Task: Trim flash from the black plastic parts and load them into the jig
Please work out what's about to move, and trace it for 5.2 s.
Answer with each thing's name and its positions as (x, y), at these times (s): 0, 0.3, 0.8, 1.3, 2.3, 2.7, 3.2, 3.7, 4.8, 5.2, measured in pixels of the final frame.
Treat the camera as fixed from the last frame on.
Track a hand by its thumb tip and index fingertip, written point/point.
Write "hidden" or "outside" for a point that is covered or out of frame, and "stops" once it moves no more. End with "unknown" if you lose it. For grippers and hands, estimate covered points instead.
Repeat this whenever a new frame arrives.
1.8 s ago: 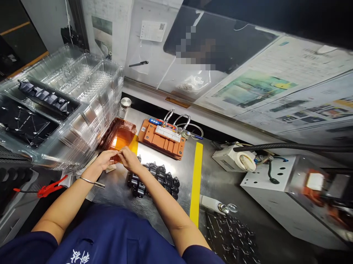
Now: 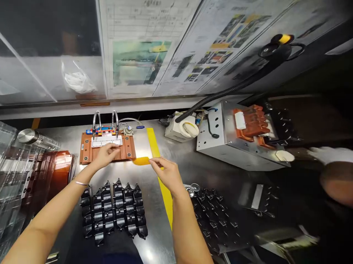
black ribbed plastic part: (141, 211) (141, 211) (141, 211) (141, 211) (137, 209) (114, 168) (109, 144) (109, 143) (58, 220) outside
amber film strip: (142, 161) (124, 157) (105, 143) (96, 138) (93, 141) (93, 141) (93, 141) hidden hidden hidden
blue valve lever: (140, 127) (141, 131) (139, 134) (139, 134) (139, 134) (139, 134) (139, 134) (141, 129) (138, 127) (138, 127)
left hand: (121, 151)/(122, 149) (145, 135)/(146, 128) (103, 148)/(106, 155) (97, 145)/(92, 147) (88, 154)/(86, 157) (97, 172)/(99, 167) (102, 152)/(107, 147) (103, 153)/(106, 147) outside unknown
right hand: (149, 161)/(146, 163) (143, 170)/(140, 173) (129, 149)/(130, 150) (120, 142)/(124, 145) (132, 201)/(138, 190) (123, 177)/(121, 168) (129, 142)/(129, 137) (141, 132)/(140, 128) outside/(66, 251) (59, 260)/(65, 240)

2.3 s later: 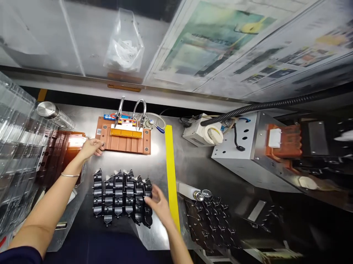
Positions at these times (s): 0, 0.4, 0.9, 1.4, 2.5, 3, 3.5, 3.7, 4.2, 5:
black ribbed plastic part: (148, 202) (134, 162) (127, 134) (127, 134) (87, 208) outside outside stops
left hand: (107, 142)/(103, 144) (118, 164)/(120, 159) (119, 142)/(125, 137) (121, 143)/(123, 137) (48, 254)/outside unknown
right hand: (145, 196)/(150, 185) (142, 173)/(141, 163) (150, 137)/(150, 131) (164, 127)/(163, 123) outside/(91, 240) (82, 246)/(85, 225) (58, 193)/(55, 177) (60, 187)/(57, 177) (57, 199)/(56, 194) (45, 215)/(47, 216)

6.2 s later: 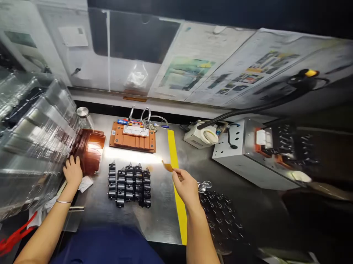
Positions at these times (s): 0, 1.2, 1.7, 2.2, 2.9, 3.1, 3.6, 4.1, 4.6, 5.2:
black ribbed plastic part: (147, 188) (147, 188) (147, 188) (147, 188) (142, 145) (138, 138) (138, 134) (137, 138) (135, 169) outside
amber film strip: (168, 166) (139, 138) (137, 134) (137, 133) (139, 130) (139, 130) hidden hidden hidden hidden
left hand: (76, 164)/(77, 157) (129, 135)/(126, 137) (127, 130)/(124, 131) (127, 131)/(125, 131) (135, 148)/(137, 145) (133, 144)/(136, 142) (133, 140)/(137, 138) (128, 140)/(122, 136) (116, 178)/(124, 176) outside
right hand: (173, 172)/(171, 171) (153, 138)/(153, 140) (150, 136)/(151, 138) (153, 138)/(156, 142) (144, 152)/(141, 146) (137, 146)/(134, 142) (166, 128)/(165, 128) (144, 144)/(149, 138) (128, 185)/(125, 182) (100, 188)/(96, 181)

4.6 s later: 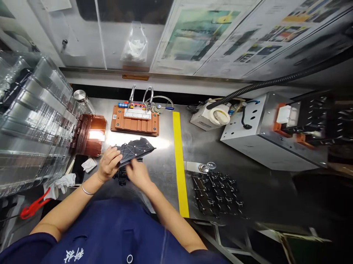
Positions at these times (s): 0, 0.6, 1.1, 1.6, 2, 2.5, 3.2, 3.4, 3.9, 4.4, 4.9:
black ribbed plastic part: (134, 150) outside outside outside outside hidden hidden hidden hidden hidden hidden
amber film strip: hidden hidden hidden (89, 147) (103, 145) (170, 152) (161, 138) (159, 125) (140, 115) stops
left hand: (116, 159)/(122, 157) outside (74, 160)/(75, 169) (89, 157)/(95, 155) (88, 146)/(91, 147) (83, 133)/(84, 130) (172, 126)/(171, 124) (148, 127)/(146, 132) (129, 114)/(126, 115) (128, 115)/(125, 115) (127, 118)/(125, 119)
right hand: (128, 165)/(126, 162) (102, 168)/(98, 162) (89, 157)/(89, 154) (89, 155)/(89, 154) (113, 146)/(114, 148) (174, 155)/(172, 156) (173, 147)/(167, 147) (172, 128)/(170, 128) (153, 119)/(153, 120) (151, 119)/(153, 121) (141, 163)/(144, 158)

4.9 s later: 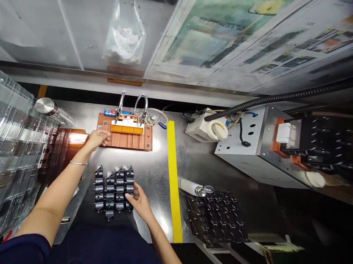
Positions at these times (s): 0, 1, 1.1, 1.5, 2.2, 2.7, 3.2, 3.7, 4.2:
right hand: (129, 193)/(133, 182) (142, 134)/(143, 137) (142, 134)/(143, 137) (142, 134)/(143, 137) (143, 146)/(143, 147) (142, 135)/(143, 139) (142, 134)/(142, 137) stops

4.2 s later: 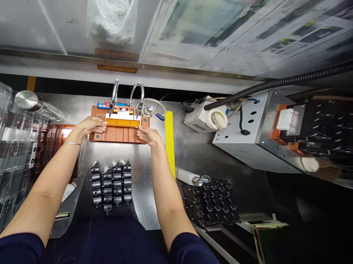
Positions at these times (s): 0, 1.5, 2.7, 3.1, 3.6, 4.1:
black ribbed plastic part: (127, 183) (126, 125) (122, 135) (122, 174) outside hidden
left hand: (108, 124)/(105, 124) (114, 134)/(119, 126) (110, 140)/(103, 136) (95, 213)/(101, 221) unknown
right hand: (138, 126)/(139, 128) (165, 117)/(161, 116) (133, 144)/(138, 132) (125, 201)/(120, 194) (143, 224)/(141, 199) unknown

